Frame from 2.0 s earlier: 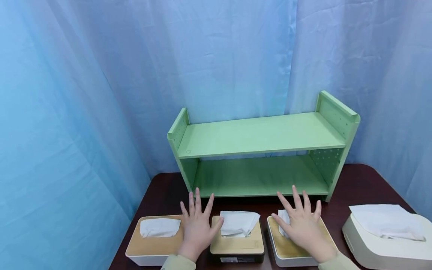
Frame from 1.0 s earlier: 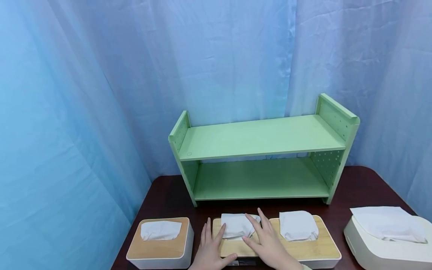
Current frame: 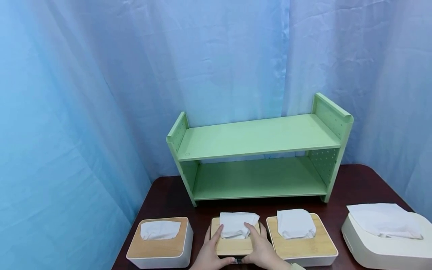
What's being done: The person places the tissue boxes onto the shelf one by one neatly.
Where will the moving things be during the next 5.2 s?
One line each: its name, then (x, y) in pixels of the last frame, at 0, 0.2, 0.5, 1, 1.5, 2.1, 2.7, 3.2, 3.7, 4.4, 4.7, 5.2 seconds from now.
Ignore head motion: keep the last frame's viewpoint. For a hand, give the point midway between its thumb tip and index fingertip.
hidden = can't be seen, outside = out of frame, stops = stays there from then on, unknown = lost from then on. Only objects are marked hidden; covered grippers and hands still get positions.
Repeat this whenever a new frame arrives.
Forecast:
black tissue box with wooden lid: (236, 239) (235, 239) (235, 238) (232, 221) (233, 205) (233, 202) (229, 201) (227, 195) (226, 189) stops
left hand: (232, 238) (232, 238) (231, 238) (229, 223) (230, 206) (231, 202) (227, 201) (223, 195) (221, 190) (222, 200) (226, 210) (225, 206)
right hand: (247, 240) (247, 240) (247, 241) (244, 225) (245, 207) (245, 202) (241, 201) (239, 194) (241, 190) (246, 197) (244, 210) (241, 210)

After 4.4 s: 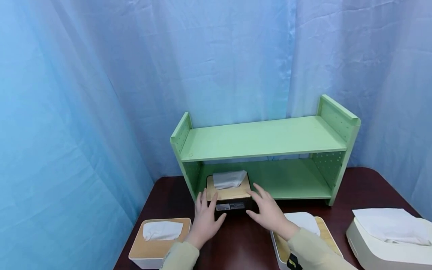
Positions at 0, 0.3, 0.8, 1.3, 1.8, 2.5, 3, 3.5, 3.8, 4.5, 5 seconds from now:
black tissue box with wooden lid: (229, 192) (229, 192) (227, 189) (227, 185) (227, 180) (226, 176) stops
left hand: (225, 201) (228, 212) (228, 208) (225, 201) (226, 195) (226, 190) (228, 188) (232, 194) (236, 201) (248, 218) (260, 226)
right hand: (249, 199) (247, 212) (244, 212) (243, 204) unknown

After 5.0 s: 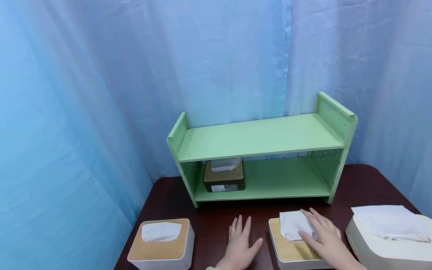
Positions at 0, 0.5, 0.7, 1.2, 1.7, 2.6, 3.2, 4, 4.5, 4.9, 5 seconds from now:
white tissue box with yellow bamboo lid: (304, 241) (304, 241) (304, 241) (305, 242) (304, 242) (299, 241) (289, 222) (278, 206) (278, 205) (278, 201) (277, 199)
left hand: (259, 225) (270, 226) (279, 231) (288, 239) (292, 243) (288, 243) (277, 227) (268, 211) (268, 209) (267, 205) (267, 202)
right hand: (300, 218) (325, 228) (328, 232) (322, 237) (319, 241) (313, 242) (302, 227) (292, 209) (291, 208) (291, 204) (290, 202)

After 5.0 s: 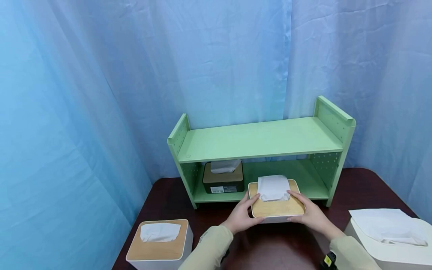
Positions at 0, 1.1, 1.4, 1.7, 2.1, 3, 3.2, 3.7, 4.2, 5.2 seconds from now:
white tissue box with yellow bamboo lid: (276, 201) (275, 191) (275, 190) (275, 190) (275, 188) (276, 178) stops
left hand: (265, 204) (262, 194) (267, 205) (273, 215) (273, 212) unknown
right hand: (289, 204) (294, 192) (296, 201) (291, 213) (290, 212) (289, 196) (288, 194) (288, 197) (287, 207) (273, 223)

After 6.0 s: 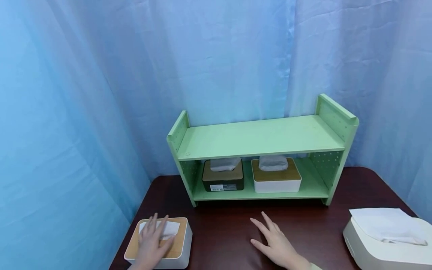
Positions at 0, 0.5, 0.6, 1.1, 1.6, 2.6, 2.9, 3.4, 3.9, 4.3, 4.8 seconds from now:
white tissue box with orange wooden lid: (159, 243) (159, 243) (160, 242) (162, 242) (172, 242) (204, 239) (210, 238) (220, 238) (235, 238) (246, 238) (248, 238)
left hand: (177, 223) (152, 234) (152, 236) (154, 238) (164, 238) (197, 236) (202, 235) (210, 238) (223, 238) (232, 237) (234, 236)
right hand: (253, 227) (235, 230) (234, 232) (223, 237) (220, 240) (221, 242) (225, 239) (236, 239) (251, 239) (261, 239) (264, 239)

